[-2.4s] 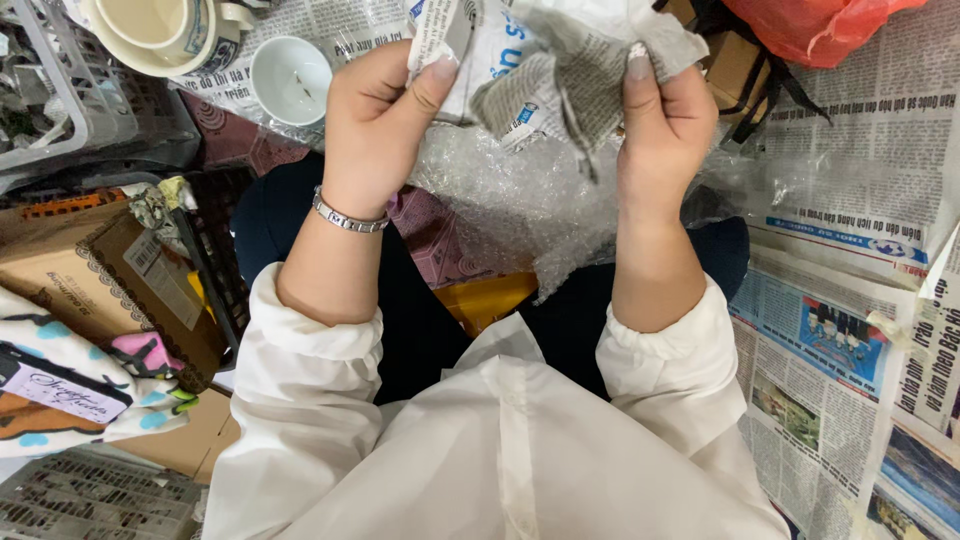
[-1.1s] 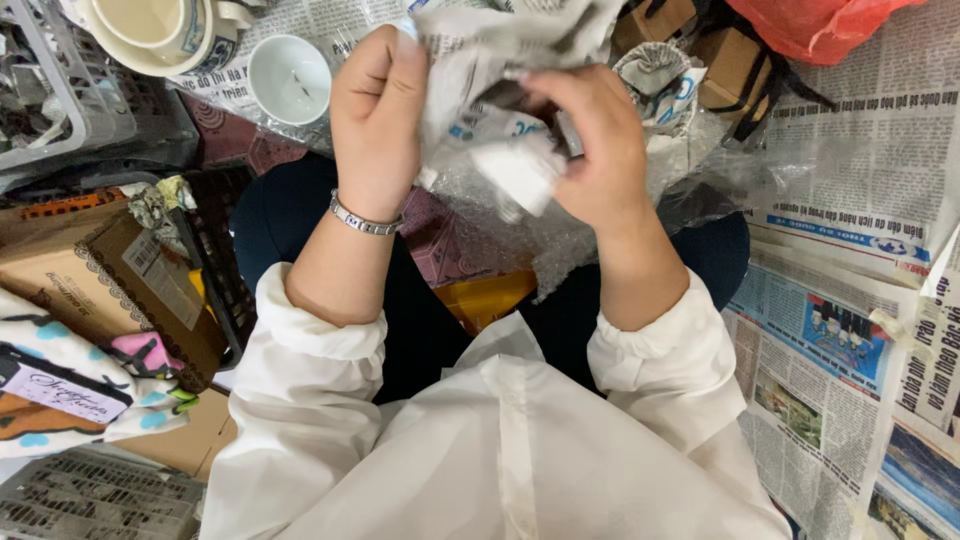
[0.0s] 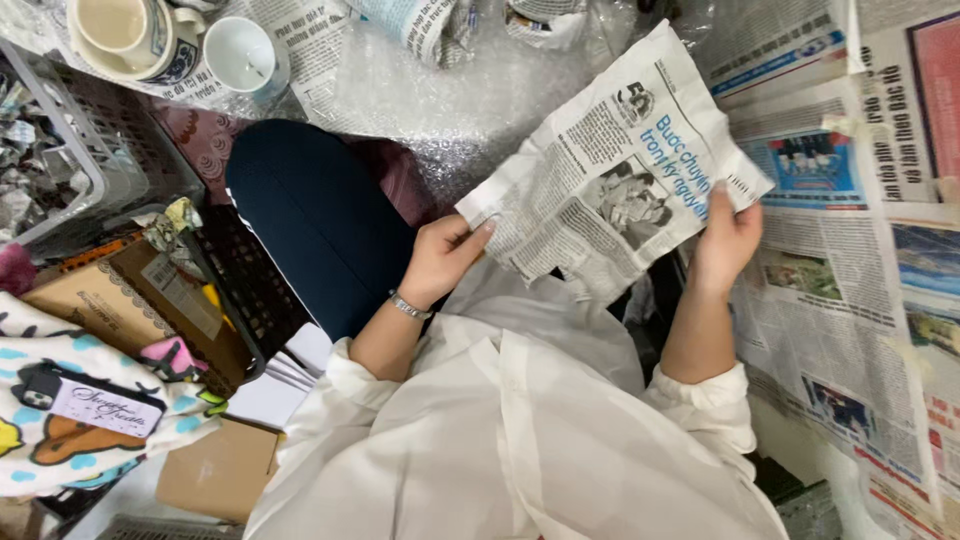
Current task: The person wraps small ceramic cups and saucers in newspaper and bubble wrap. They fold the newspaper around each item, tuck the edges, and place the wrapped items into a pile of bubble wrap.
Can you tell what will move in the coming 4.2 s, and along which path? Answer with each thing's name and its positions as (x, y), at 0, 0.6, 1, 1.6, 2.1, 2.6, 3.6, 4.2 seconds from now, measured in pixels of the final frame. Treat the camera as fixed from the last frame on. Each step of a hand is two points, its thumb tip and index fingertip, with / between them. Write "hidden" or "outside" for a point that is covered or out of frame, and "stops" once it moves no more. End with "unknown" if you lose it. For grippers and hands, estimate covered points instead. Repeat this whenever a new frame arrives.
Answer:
newspaper sheet with blue headline: (615, 172) (602, 198) (595, 198) (598, 219) (647, 195) (659, 227) (669, 203) (669, 203)
small white cup with blue pattern: (243, 57) (290, 59) (284, 65) (286, 58) (291, 53) (293, 55) (643, 259) (656, 245)
left hand: (492, 225)/(488, 234) (329, 99)/(278, 65) (318, 86)/(294, 89) (313, 81)/(293, 80) (318, 73)/(298, 78) (320, 83)/(297, 82) (620, 282)/(611, 280) (651, 269)/(623, 280)
right hand: (722, 185)/(731, 169) (700, 224)/(706, 211) (695, 222)/(701, 210) (666, 238)/(638, 206) (641, 255)/(673, 224) (640, 241)/(652, 231) (644, 311)/(699, 248) (617, 277)/(667, 255)

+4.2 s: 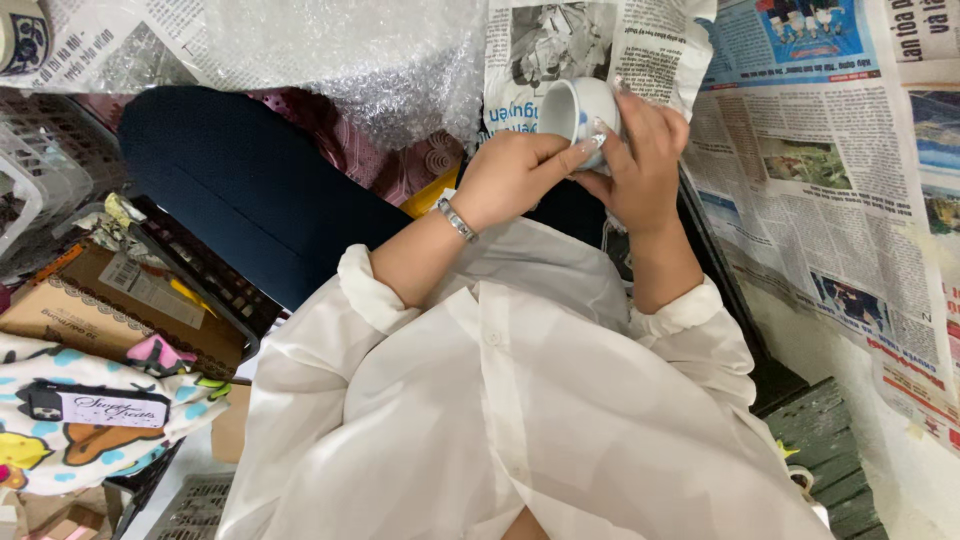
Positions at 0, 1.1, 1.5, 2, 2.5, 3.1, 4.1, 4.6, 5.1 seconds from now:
newspaper sheet with blue headline: (593, 52) (549, 67) (562, 47) (569, 58) (621, 69) (576, 85) (492, 64) (402, 82) (377, 116)
small white cup with blue pattern: (579, 118) (563, 138) (563, 114) hidden hidden hidden hidden hidden hidden
left hand: (585, 150)/(564, 173) (558, 167)/(523, 173) (566, 185)/(565, 147) (560, 150)/(577, 90) (572, 149)/(575, 50) (558, 156)/(560, 67) (487, 171)/(445, 114) (419, 204)/(303, 89) (426, 192)/(392, 108)
right hand: (563, 170)/(601, 126) (572, 199)/(575, 118) (581, 131)/(563, 81) (604, 85)/(599, 43) (560, 183)/(587, 133) (563, 164)/(573, 65) (494, 126)/(544, 30) (409, 173)/(438, 78) (403, 155)/(407, 67)

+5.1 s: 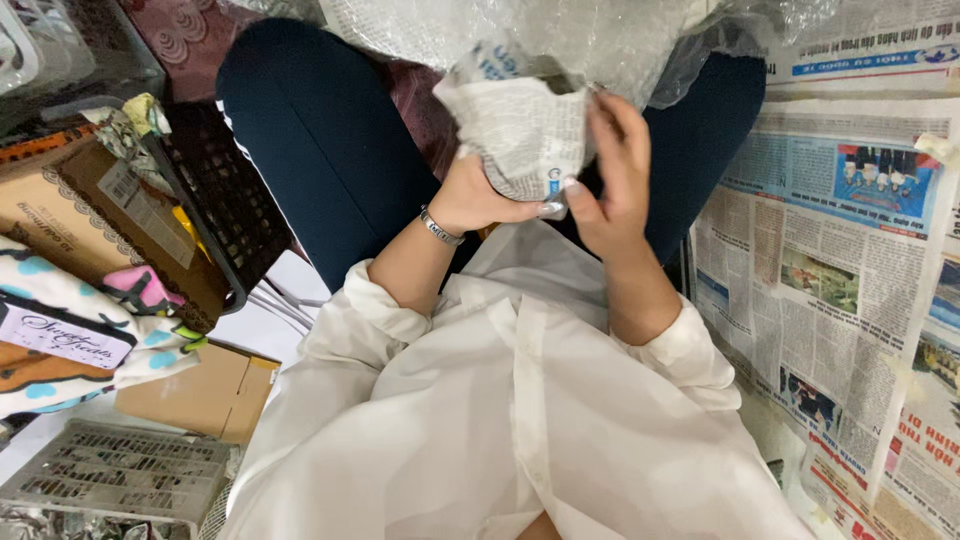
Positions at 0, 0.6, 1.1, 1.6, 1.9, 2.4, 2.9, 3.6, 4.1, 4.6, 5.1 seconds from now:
newspaper sheet with blue headline: (521, 127) (351, 157) (432, 102) (469, 133) (480, 135) (492, 132) (496, 137) (486, 139) (496, 146) (495, 143) (477, 155)
left hand: (539, 212)/(536, 125) (411, 215)/(373, 123) (481, 165)/(417, 101) (513, 179)/(470, 111) (513, 172)/(459, 93) (508, 173)/(470, 94) (511, 171)/(479, 95) (519, 171)/(480, 91) (513, 179)/(503, 104) (513, 182)/(489, 100) (505, 191)/(466, 120)
right hand: (565, 181)/(592, 104) (428, 101)/(417, 26) (527, 130)/(525, 80) (494, 180)/(493, 129) (496, 157)/(498, 142) (494, 156)/(524, 106) (508, 129)/(520, 119) (477, 177)/(497, 151) (476, 181)/(487, 164) (479, 161)/(504, 97) (469, 182)/(465, 100)

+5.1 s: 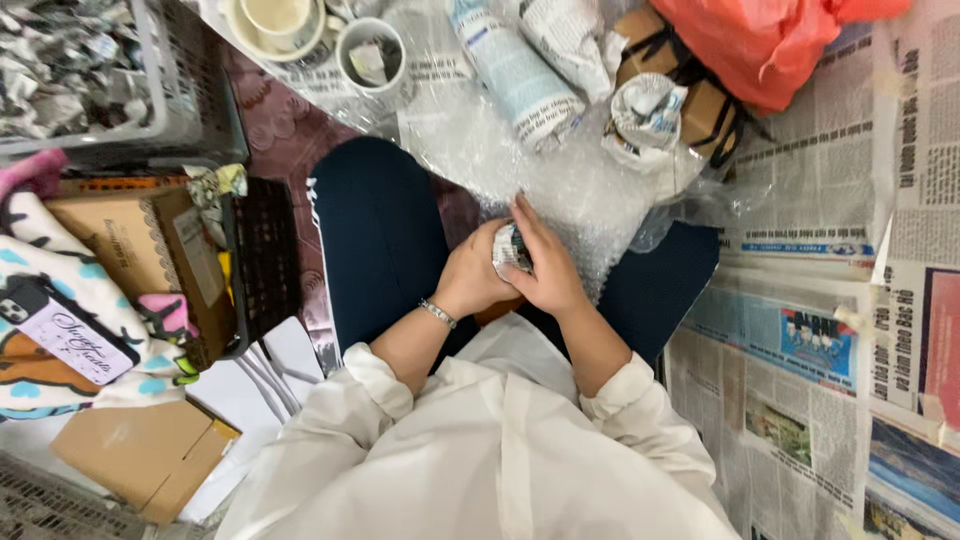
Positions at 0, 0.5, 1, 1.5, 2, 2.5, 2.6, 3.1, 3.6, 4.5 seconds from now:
newspaper sheet with blue headline: (510, 249) (509, 260) (506, 257) (505, 256) (506, 250) (514, 252) (519, 245) (517, 229) (498, 224) (623, 310)
left hand: (525, 283)/(506, 222) (522, 283)/(505, 223) (519, 283)/(505, 224) (520, 283)/(503, 219) (525, 271)/(499, 218) (527, 268)/(508, 213) (530, 269)/(508, 215) (541, 292)/(531, 239) (514, 261)/(523, 225) (620, 356)/(657, 306)
right hand: (500, 267)/(512, 206) (512, 251)/(506, 215) (500, 266)/(499, 219) (505, 256)/(504, 215) (509, 254)/(507, 218) (518, 251)/(518, 217) (534, 239)/(533, 211) (573, 252)/(574, 216) (505, 279)/(537, 253) (613, 354)/(645, 313)

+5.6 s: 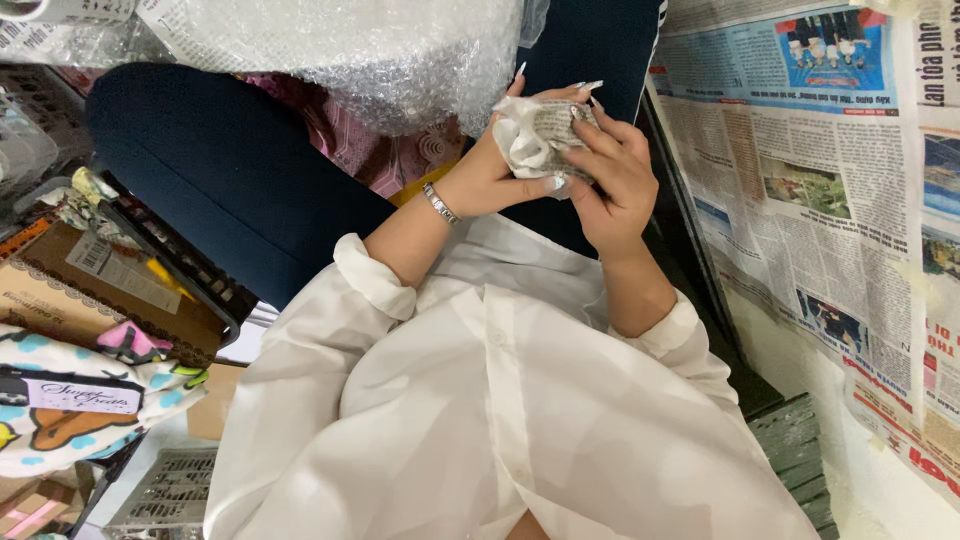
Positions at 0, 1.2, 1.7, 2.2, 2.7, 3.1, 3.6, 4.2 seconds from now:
newspaper sheet with blue headline: (543, 138) (581, 160) (565, 167) (562, 154) (564, 146) (557, 152) (470, 126) outside
left hand: (565, 189)/(587, 117) (578, 193)/(628, 159) (574, 176)/(600, 114) (541, 200)/(554, 83) (546, 191)/(536, 90) (546, 201)/(521, 91) (420, 163)/(429, 60) (288, 1)/outside
right hand: (555, 180)/(571, 146) (676, 193)/(723, 112) (520, 180)/(551, 114) (534, 171)/(559, 131) (538, 166)/(570, 123) (544, 163)/(568, 129) (485, 160)/(496, 88) (326, 89)/outside

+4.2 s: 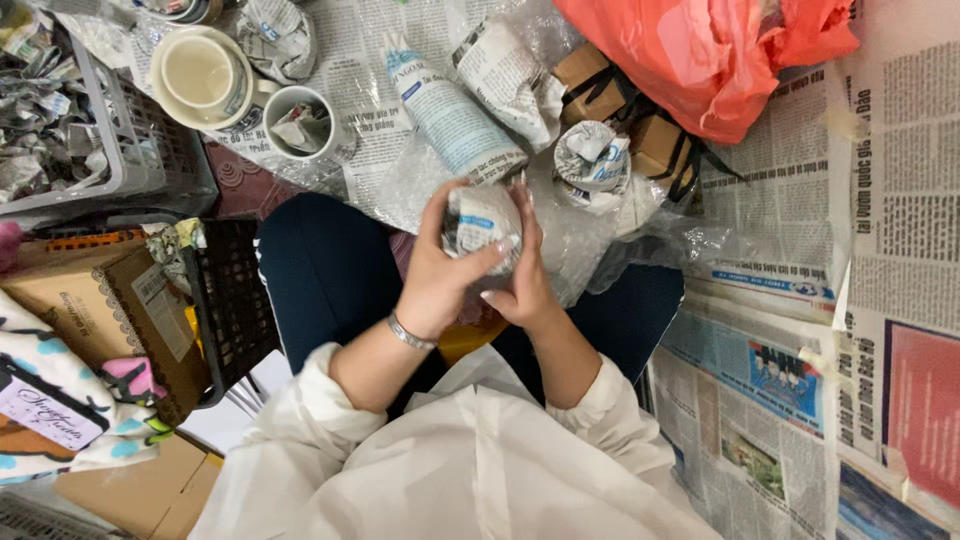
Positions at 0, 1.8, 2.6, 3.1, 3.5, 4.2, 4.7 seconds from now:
newspaper sheet with blue headline: (480, 228) outside hidden hidden hidden hidden hidden
crumpled newspaper piece: (302, 127) (302, 127) (302, 127) (302, 127) (324, 128) (485, 127) (497, 178)
left hand: (498, 248)/(461, 178) (516, 1)/outside unknown
right hand: (484, 291)/(531, 200) (481, 235)/(502, 189) (483, 235)/(505, 187) (498, 246)/(506, 209) (469, 249)/(454, 221) (515, 194)/(533, 115) (542, 161)/(524, 155)

